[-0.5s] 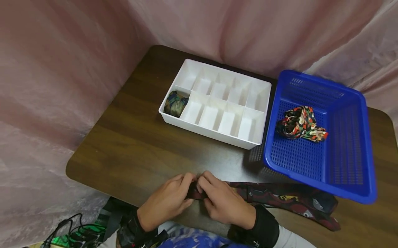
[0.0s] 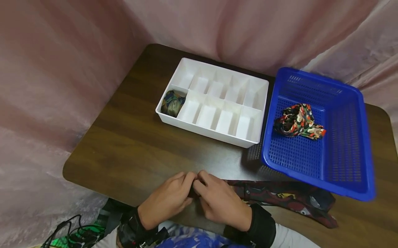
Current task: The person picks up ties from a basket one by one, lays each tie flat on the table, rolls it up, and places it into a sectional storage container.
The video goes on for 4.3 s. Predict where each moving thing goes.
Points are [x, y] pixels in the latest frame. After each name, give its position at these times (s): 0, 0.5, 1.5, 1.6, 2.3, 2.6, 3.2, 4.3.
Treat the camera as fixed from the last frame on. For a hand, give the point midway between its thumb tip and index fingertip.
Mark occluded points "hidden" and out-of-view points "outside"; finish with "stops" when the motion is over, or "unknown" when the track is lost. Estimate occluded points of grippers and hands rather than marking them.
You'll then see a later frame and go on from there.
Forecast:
dark red patterned tie: [259, 192] [256, 192] [253, 192] [252, 191] [251, 191] [249, 191] [213, 191] [244, 196]
left hand: [194, 188] [192, 188] [195, 186] [195, 186] [195, 182] [194, 181] [188, 178] [188, 186]
right hand: [199, 193] [200, 194] [200, 189] [200, 188] [199, 185] [200, 184] [218, 198] unknown

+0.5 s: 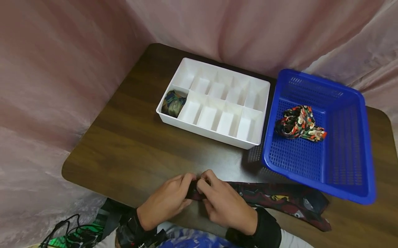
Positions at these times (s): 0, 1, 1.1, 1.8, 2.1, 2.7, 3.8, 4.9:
dark red patterned tie: [256, 194] [253, 194] [252, 193] [252, 193] [249, 192] [213, 192] [244, 198] [244, 195]
left hand: [192, 189] [195, 187] [195, 187] [195, 183] [195, 182] [188, 179] [188, 187] [194, 193]
right hand: [200, 195] [200, 190] [200, 189] [199, 186] [201, 186] [218, 200] unknown

